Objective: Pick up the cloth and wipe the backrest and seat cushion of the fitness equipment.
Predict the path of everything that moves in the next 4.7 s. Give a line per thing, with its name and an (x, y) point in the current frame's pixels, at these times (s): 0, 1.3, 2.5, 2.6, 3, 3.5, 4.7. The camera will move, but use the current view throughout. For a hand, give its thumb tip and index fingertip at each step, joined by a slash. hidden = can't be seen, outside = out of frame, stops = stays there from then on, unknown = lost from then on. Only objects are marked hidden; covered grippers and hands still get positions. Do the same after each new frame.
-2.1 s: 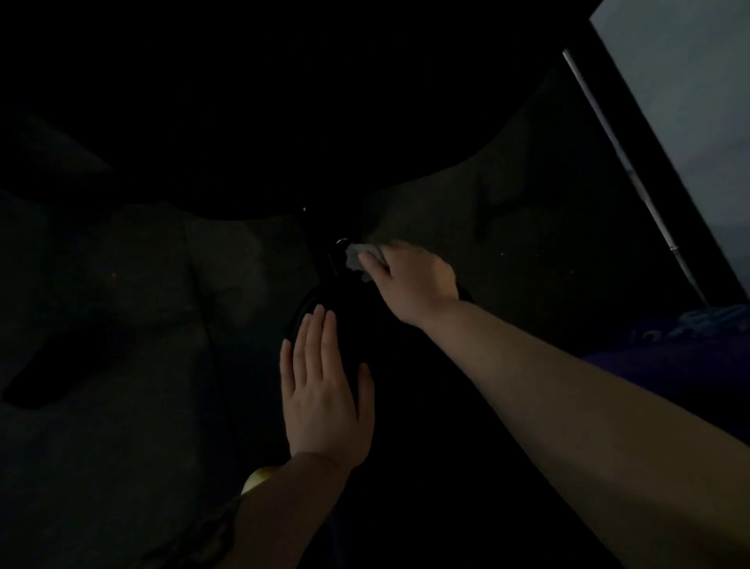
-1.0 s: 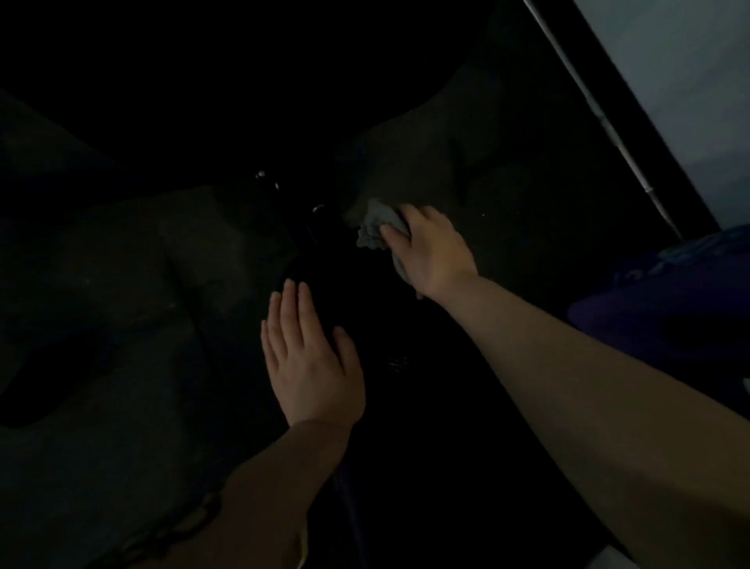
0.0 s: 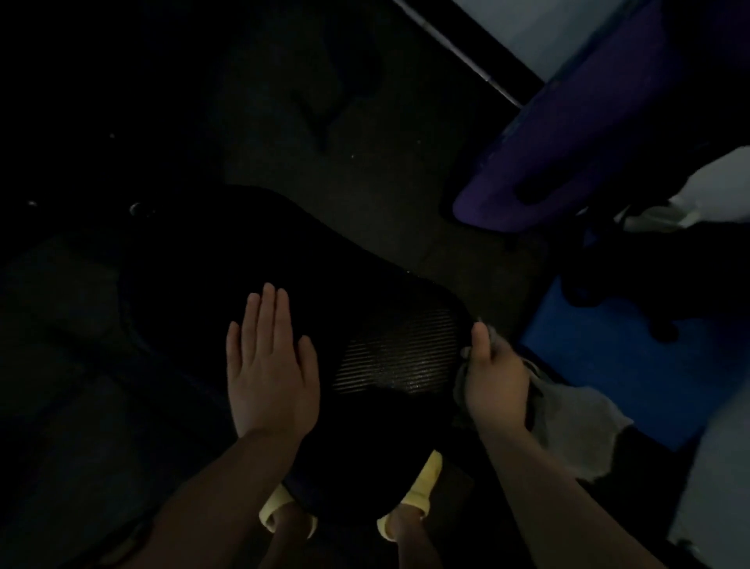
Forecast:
grey cleaning cloth: (478, 354) (349, 381) (149, 375) (124, 351) (113, 355) (104, 265) (341, 232)
left hand: (301, 334)/(275, 291) (253, 382)/(233, 336) (322, 441)/(290, 400) (322, 440)/(286, 399) (318, 421)/(291, 366) (309, 399)/(290, 343) (277, 382)/(242, 340)
right hand: (487, 319)/(473, 324) (329, 428)/(334, 388) (179, 385)/(176, 378) (151, 365)/(140, 356) (138, 368)/(134, 358) (89, 287)/(109, 268) (333, 216)/(335, 222)

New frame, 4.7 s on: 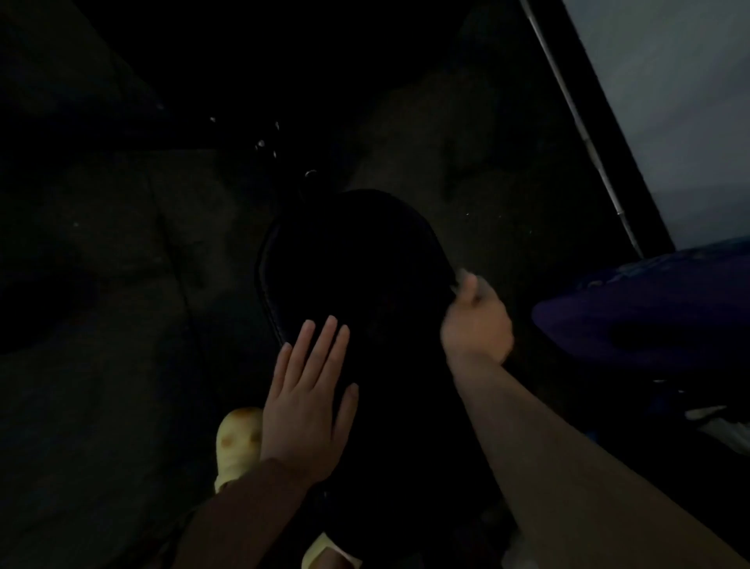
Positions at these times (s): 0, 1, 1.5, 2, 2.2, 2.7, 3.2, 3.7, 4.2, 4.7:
grey cleaning cloth: (466, 285) (341, 433) (465, 438) (533, 374) (635, 314) hidden hidden hidden hidden hidden
left hand: (354, 382)/(344, 327) (318, 369)/(310, 317) (378, 430)/(363, 361) (374, 398)/(367, 314) (365, 362)/(358, 233) unknown
right hand: (472, 270)/(463, 274) (326, 476)/(323, 438) (466, 479)/(465, 434) (534, 416)/(530, 341) (635, 368)/(617, 268) unknown

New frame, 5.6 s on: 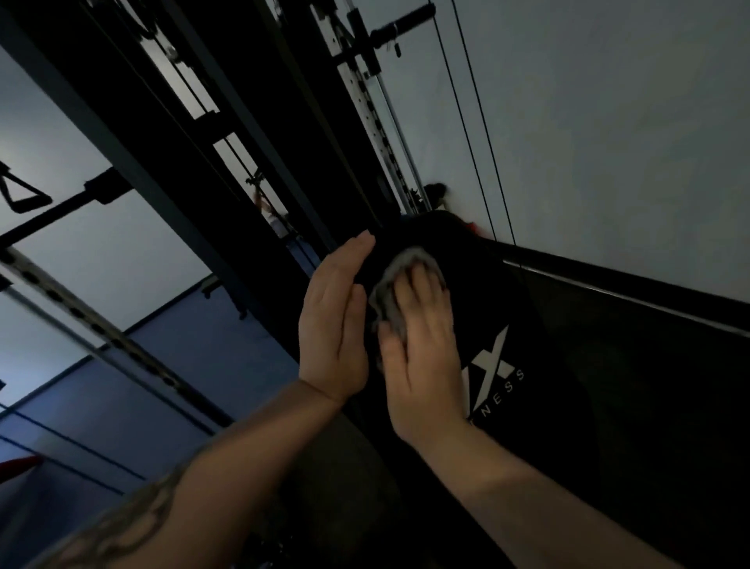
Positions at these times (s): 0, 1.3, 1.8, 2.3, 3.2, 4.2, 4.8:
grey cleaning cloth: (404, 289) (399, 325) (408, 351) (412, 311) (456, 236) (491, 288) (440, 224)
left hand: (357, 279)/(368, 236) (357, 252)/(388, 228) (355, 252)/(386, 227) (382, 247)/(410, 211) (415, 251)/(416, 203) (397, 247)/(389, 224) (391, 247)/(389, 224)
right hand: (390, 308)/(405, 259) (377, 334)/(388, 281) (384, 356)/(398, 310) (394, 309)/(405, 264) (457, 228)/(448, 195) (497, 245)/(477, 243) (450, 190)/(430, 202)

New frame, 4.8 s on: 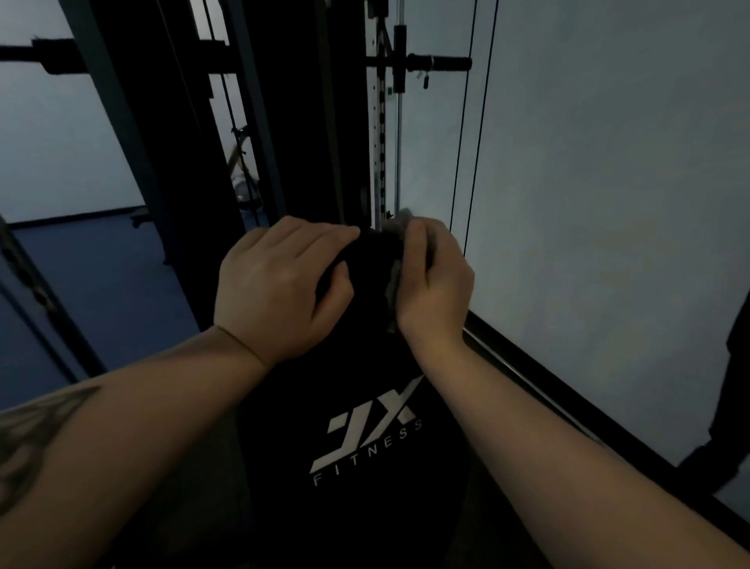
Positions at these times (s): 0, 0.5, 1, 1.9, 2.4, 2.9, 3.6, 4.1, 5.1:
grey cleaning cloth: (401, 252) (415, 285) (414, 302) (412, 286) (426, 331) (439, 365) (435, 342) (449, 422) (455, 464)
right hand: (422, 224)/(399, 228) (428, 273)/(416, 253) (434, 280)/(424, 261) (442, 260)/(413, 283) (450, 299)/(422, 289) (464, 325)/(434, 316) (452, 316)/(434, 301) (463, 392)/(443, 373) (468, 430)/(458, 421)

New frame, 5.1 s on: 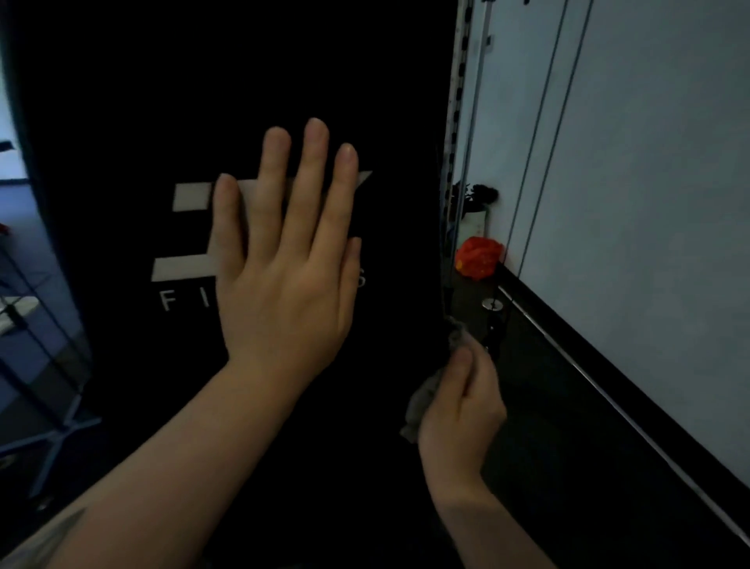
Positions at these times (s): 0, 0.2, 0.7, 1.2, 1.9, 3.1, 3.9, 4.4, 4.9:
grey cleaning cloth: (434, 385) (411, 241) (331, 55) (201, 55) (116, 125) (96, 123) (114, 258) (122, 321) (195, 371)
left hand: (345, 228)/(332, 140) (340, 230)/(332, 146) (169, 254)/(121, 174) (154, 268)/(92, 194) (137, 330)/(64, 269) (114, 425)/(92, 369) (145, 469)/(112, 435) (159, 481)/(125, 437) (102, 504)/(126, 440)
right hand: (465, 342)/(450, 325) (447, 204)/(445, 162) (292, 95)/(283, 7) (153, 88)/outside (59, 161)/(17, 104) outside/(41, 176) (33, 318)/(75, 308) (47, 359)/(91, 353) (105, 420)/(108, 403)

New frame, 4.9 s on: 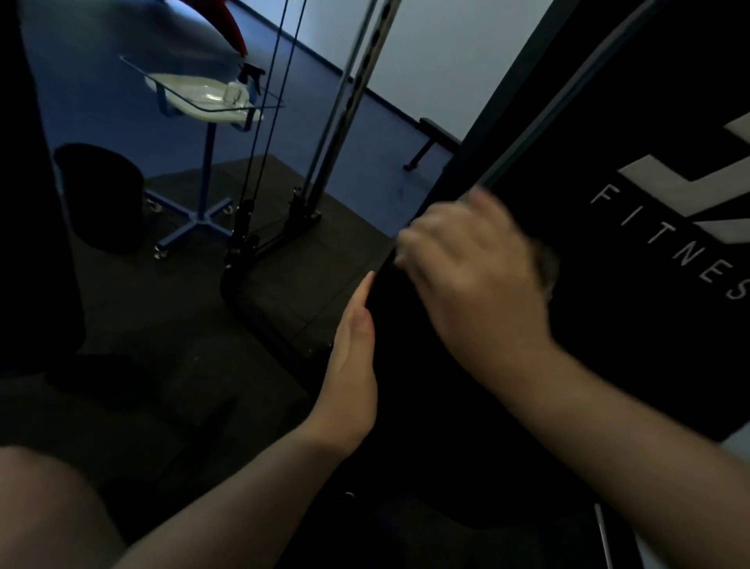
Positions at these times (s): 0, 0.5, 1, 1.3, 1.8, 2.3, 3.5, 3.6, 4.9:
grey cleaning cloth: (516, 264) (433, 348) (393, 427) (581, 321) (412, 416) (645, 273) (639, 323) (632, 334) (387, 376)
left hand: (367, 301)/(379, 268) (353, 323)/(373, 300) (364, 328)/(374, 299) (363, 330)/(370, 296) (393, 376)/(350, 317) (437, 329)/(403, 265) (468, 377)/(455, 305) (460, 378)/(445, 308) (358, 401)/(354, 342)
right hand: (419, 243)/(418, 233) (465, 364)/(442, 331) (387, 453)/(365, 416) (591, 357)/(595, 324) (397, 436)/(389, 406) (662, 310)/(683, 274) (598, 327)/(657, 308) (576, 345)/(637, 333) (378, 401)/(382, 378)

